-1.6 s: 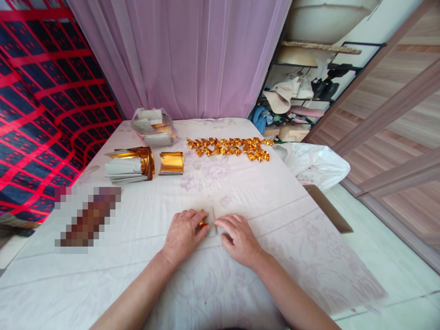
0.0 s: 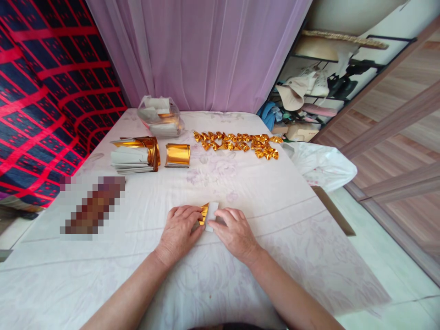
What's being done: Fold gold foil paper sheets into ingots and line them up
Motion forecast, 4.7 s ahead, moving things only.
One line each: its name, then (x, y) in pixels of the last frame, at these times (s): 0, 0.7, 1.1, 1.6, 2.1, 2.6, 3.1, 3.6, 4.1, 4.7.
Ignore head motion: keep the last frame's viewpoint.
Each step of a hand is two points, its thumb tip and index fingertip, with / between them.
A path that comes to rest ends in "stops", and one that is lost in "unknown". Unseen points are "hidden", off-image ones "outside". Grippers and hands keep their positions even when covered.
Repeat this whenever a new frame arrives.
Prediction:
right hand: (215, 225)/(207, 224) (213, 227)/(208, 226) (211, 225)/(212, 228) (213, 223)/(212, 227) (210, 219)/(209, 221) (210, 219)/(209, 221) (209, 218)/(209, 221) (209, 220)/(210, 220) (216, 215)/(217, 215) (214, 221)/(214, 217)

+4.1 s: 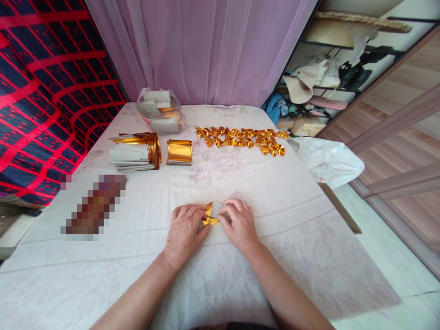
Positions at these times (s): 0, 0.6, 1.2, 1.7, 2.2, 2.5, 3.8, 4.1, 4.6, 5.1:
left hand: (208, 223)/(208, 219) (205, 224)/(208, 220) (203, 226)/(207, 221) (200, 221)/(211, 213) (199, 215)/(203, 215) (206, 222)/(207, 217) (213, 219)/(208, 216) stops
right hand: (220, 215)/(221, 214) (218, 220)/(218, 216) (230, 214)/(222, 206) (234, 215)/(221, 205) (228, 214)/(218, 214) (223, 220)/(213, 222) (220, 217)/(217, 218) stops

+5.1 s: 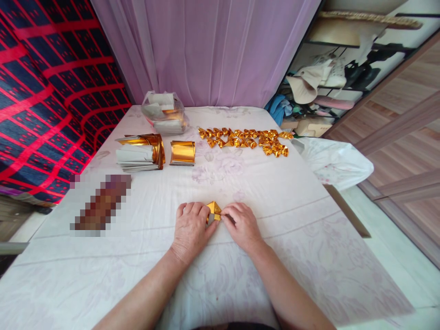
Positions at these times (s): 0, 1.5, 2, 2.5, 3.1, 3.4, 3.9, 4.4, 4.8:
left hand: (216, 219)/(209, 216) (216, 219)/(209, 217) (215, 219)/(209, 217) (213, 219)/(209, 218) (200, 220)/(210, 215) (203, 221)/(211, 215) (207, 223)/(211, 217) stops
right hand: (223, 214)/(221, 217) (222, 216)/(221, 217) (226, 215)/(221, 215) (222, 214)/(221, 215) (221, 219)/(214, 215) (222, 216)/(217, 214) (220, 225)/(215, 219) (217, 226)/(214, 218) (220, 220)/(215, 218)

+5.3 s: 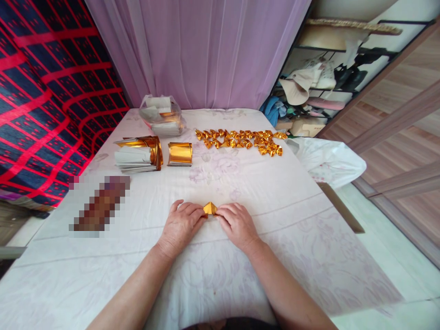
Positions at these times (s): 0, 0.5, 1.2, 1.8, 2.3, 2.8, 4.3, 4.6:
left hand: (204, 216)/(206, 214) (202, 213)/(201, 213) (204, 209)/(199, 214) (203, 209)/(199, 214) (201, 208)/(206, 207) stops
right hand: (218, 216)/(215, 215) (219, 212)/(218, 215) (219, 209)/(220, 213) (221, 208)/(220, 210) (221, 209)/(219, 210) (216, 209)/(218, 209) (212, 223)/(208, 207) (223, 223)/(217, 212)

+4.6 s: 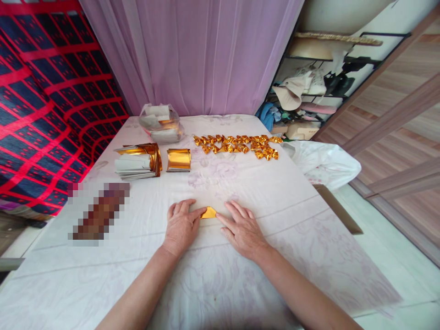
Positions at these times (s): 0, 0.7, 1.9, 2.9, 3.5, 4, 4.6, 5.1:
gold foil paper sheet: (209, 213) (210, 213) (207, 188) stops
left hand: (197, 215)/(207, 209) (204, 217)/(207, 209) (203, 192)/(203, 189) (198, 193)/(202, 186) (202, 191)/(202, 187) (198, 191)/(200, 187) (199, 191)/(201, 189) (199, 191)/(201, 191)
right hand: (223, 227)/(216, 216) (218, 217)/(214, 213) (215, 187)/(209, 186) (212, 190)/(207, 187) (215, 189)/(208, 185) (213, 189)/(211, 190) (214, 189)/(213, 195) (214, 190)/(215, 198)

